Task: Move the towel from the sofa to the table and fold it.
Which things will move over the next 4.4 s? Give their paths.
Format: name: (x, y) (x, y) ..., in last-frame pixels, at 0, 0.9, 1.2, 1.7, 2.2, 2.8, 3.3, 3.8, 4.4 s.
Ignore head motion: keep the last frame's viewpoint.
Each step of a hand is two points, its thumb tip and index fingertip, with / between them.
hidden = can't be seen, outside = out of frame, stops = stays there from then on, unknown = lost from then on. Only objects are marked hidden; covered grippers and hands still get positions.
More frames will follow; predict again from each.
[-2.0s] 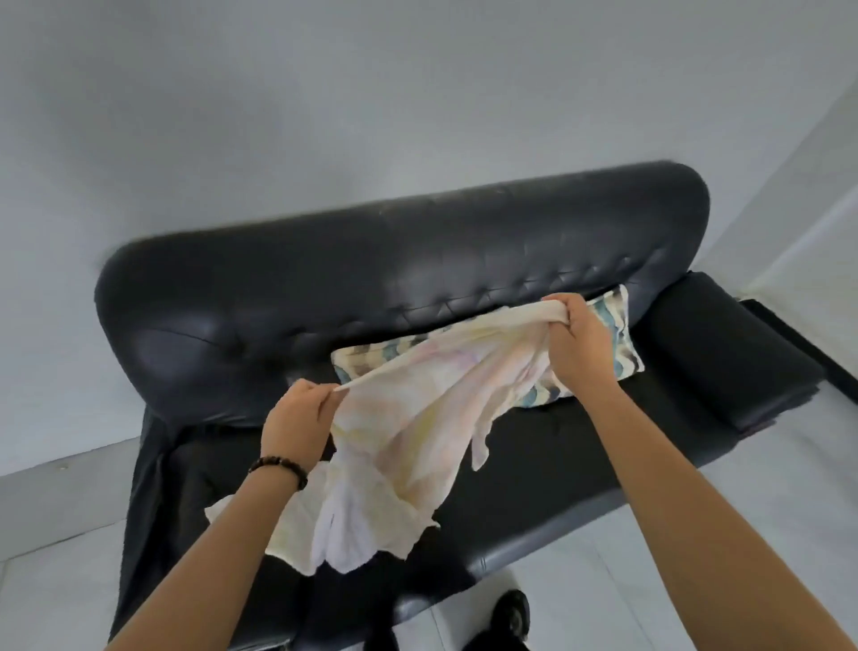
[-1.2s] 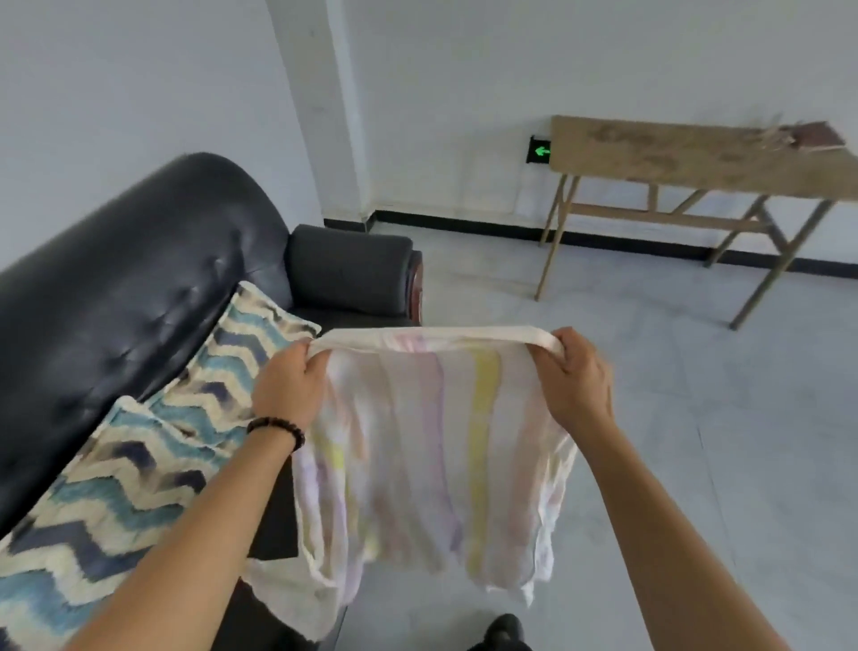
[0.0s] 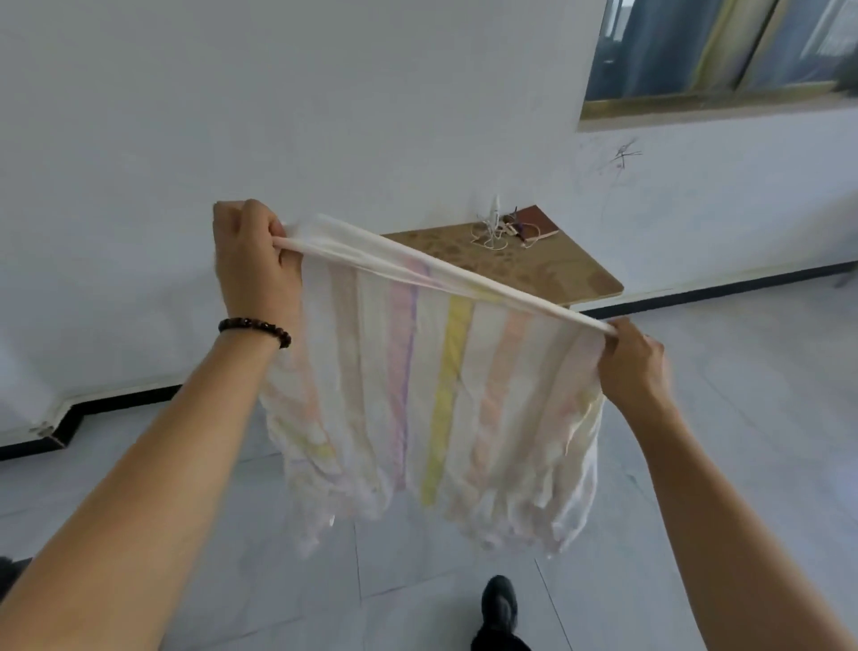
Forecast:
white towel with pastel stripes: (432, 396) (400, 183) (385, 173) (390, 236) (396, 262) (400, 278) (400, 278) (400, 278) (381, 268)
left hand: (270, 252)/(273, 245) (284, 131)/(275, 127) (285, 112)/(280, 106) (317, 195)/(313, 198) (339, 221)/(325, 216) (352, 275)/(344, 274) (314, 277)/(311, 282) (289, 282)/(284, 275) (295, 262)/(299, 267)
right hand: (621, 348)/(607, 343) (468, 103)/(487, 99) (440, 79)/(458, 77) (423, 177)/(435, 176) (422, 216)/(436, 203) (400, 264)/(405, 257) (379, 273)/(384, 275) (349, 289)/(355, 289) (323, 281)/(326, 290)

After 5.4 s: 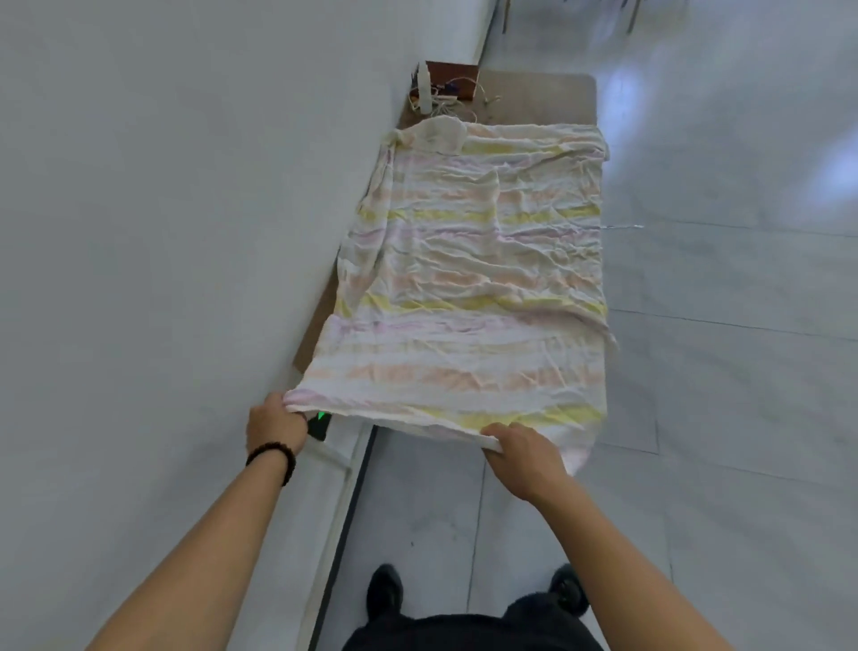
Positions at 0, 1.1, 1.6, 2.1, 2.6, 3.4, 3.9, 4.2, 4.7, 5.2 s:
white towel with pastel stripes: (476, 275) (448, 291) (466, 294) (460, 281) stops
left hand: (292, 412)/(293, 401) (211, 381)/(218, 379) (280, 457)/(278, 441) (339, 367)/(321, 347) (402, 369)/(389, 341) (565, 397)/(510, 357) (548, 365)/(504, 370) (549, 269)/(512, 263) (580, 222)/(529, 229) (578, 154)/(535, 164)
right hand: (487, 439)/(482, 429) (481, 502)/(493, 474) (457, 489)/(470, 476) (464, 398)/(486, 376) (527, 399)/(536, 392) (618, 399)/(618, 388) (589, 362)/(580, 346) (585, 257)/(576, 237) (598, 207)/(588, 201) (566, 140)/(553, 137)

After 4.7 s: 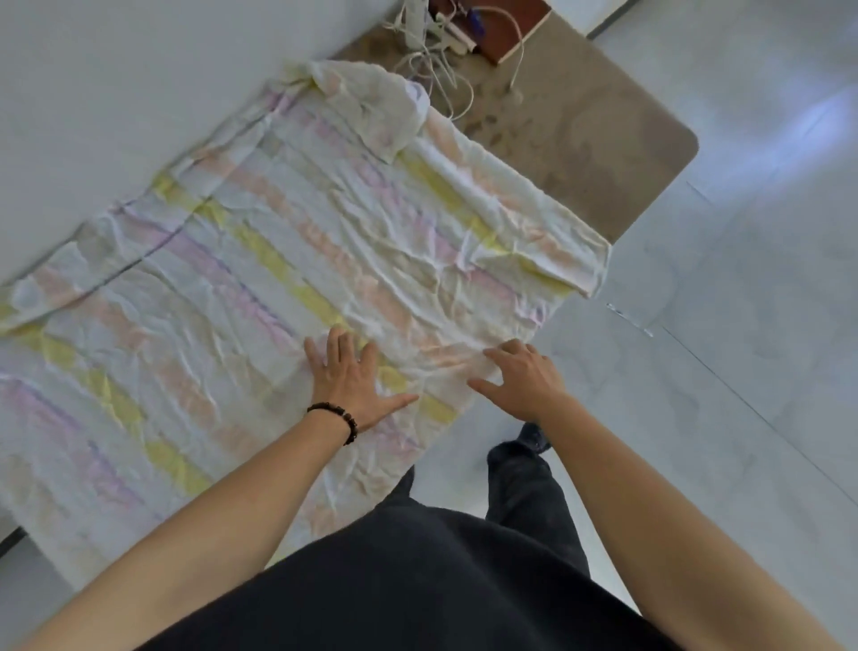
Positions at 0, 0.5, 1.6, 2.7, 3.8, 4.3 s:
white towel with pastel stripes: (255, 302) (255, 302) (255, 302) (293, 342) (391, 238) (400, 234)
left hand: (417, 394)/(369, 339) (535, 260)/(470, 233) (581, 224)/(550, 241) (510, 265)/(491, 303) (679, 154)/(687, 145) (718, 142)/(703, 135)
right hand: (469, 379)/(484, 345) (547, 219)/(544, 195) (536, 146)/(527, 148) (388, 116)/(388, 132) outside outside

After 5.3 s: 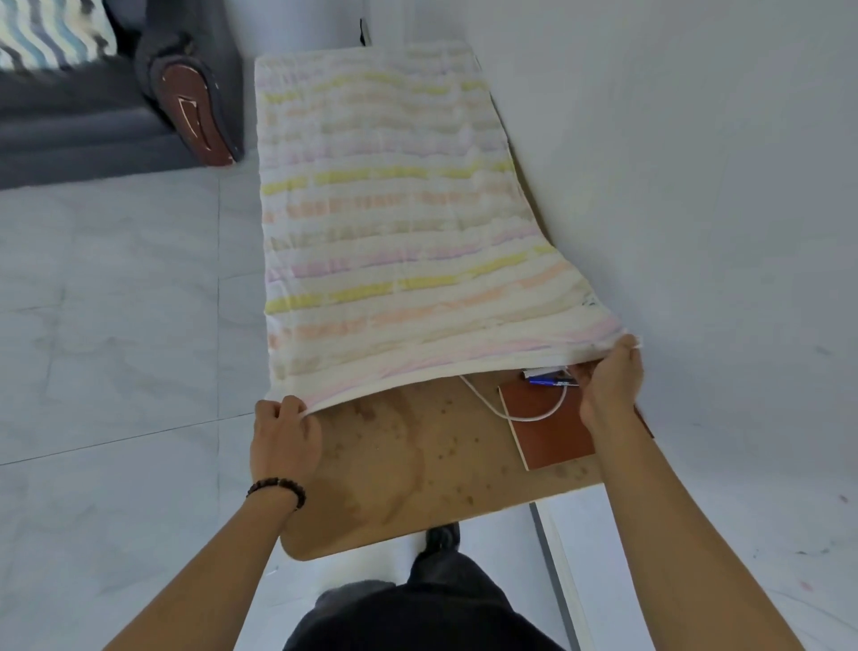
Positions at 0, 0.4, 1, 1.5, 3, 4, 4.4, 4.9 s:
white towel with pastel stripes: (399, 215) (388, 204) (329, 202) (255, 142) (365, 121) (395, 183) (394, 172) (394, 172)
left hand: (304, 419)/(301, 416) (262, 411)/(258, 398) (219, 365)/(222, 361) (141, 234)/(153, 239) (340, 109)/(347, 108) (494, 101)/(490, 106) (439, 111)/(429, 114) (400, 111)/(399, 108)
right hand: (628, 338)/(610, 331) (594, 307)/(603, 281) (535, 282)/(561, 279) (490, 204)/(527, 193) (443, 114)/(454, 125) (540, 211)/(542, 233) (459, 174)/(473, 183) (386, 169)/(412, 178)

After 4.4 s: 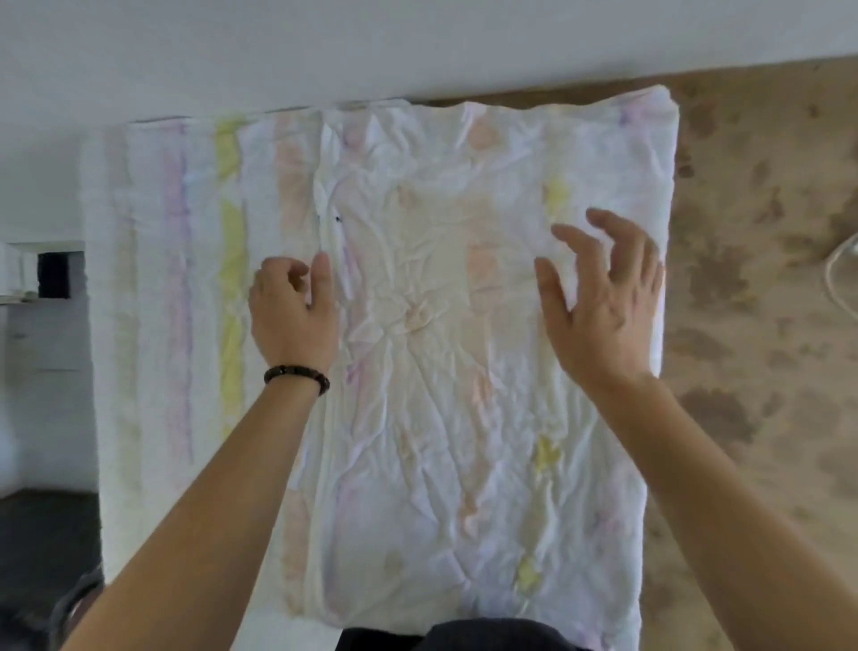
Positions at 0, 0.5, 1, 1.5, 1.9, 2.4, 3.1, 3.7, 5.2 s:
white towel with pastel stripes: (402, 356) (402, 356) (402, 356) (395, 422) (399, 424) (405, 354) (405, 354) (335, 340) (249, 489)
left hand: (321, 249)/(305, 269) (310, 340)/(287, 336) (309, 497)/(303, 486) (325, 644)/(302, 627) (334, 620)/(325, 623) outside/(268, 630) (87, 507)/(135, 484) (49, 482)/(55, 488) outside
right hand: (557, 248)/(575, 218) (481, 405)/(506, 349) (512, 562)/(559, 520) (555, 632)/(562, 635) outside outside (144, 509)/(145, 464) (33, 393)/(39, 373) outside

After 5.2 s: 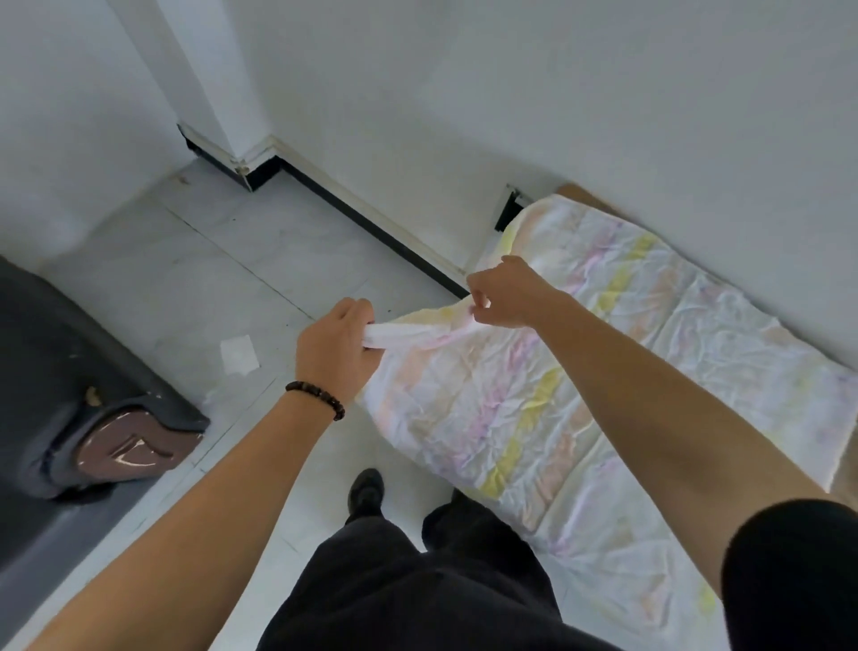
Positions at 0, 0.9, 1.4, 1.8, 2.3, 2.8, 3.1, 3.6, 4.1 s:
white towel with pastel stripes: (603, 403) (622, 410) (669, 467) (698, 524) (715, 483) (736, 491) (758, 507) (757, 479) (715, 436)
left hand: (369, 346)/(360, 339) (376, 440)/(379, 438) (513, 598)/(513, 580) outside outside outside outside (750, 551)/(726, 509) (673, 320)/(677, 310)
right hand: (473, 304)/(484, 301) (545, 214)/(546, 203) (722, 374)/(713, 381) (855, 495)/(849, 486) outside/(841, 522) (816, 541)/(799, 508) (836, 563)/(812, 524) (790, 520)/(772, 487) (756, 447)/(745, 446)

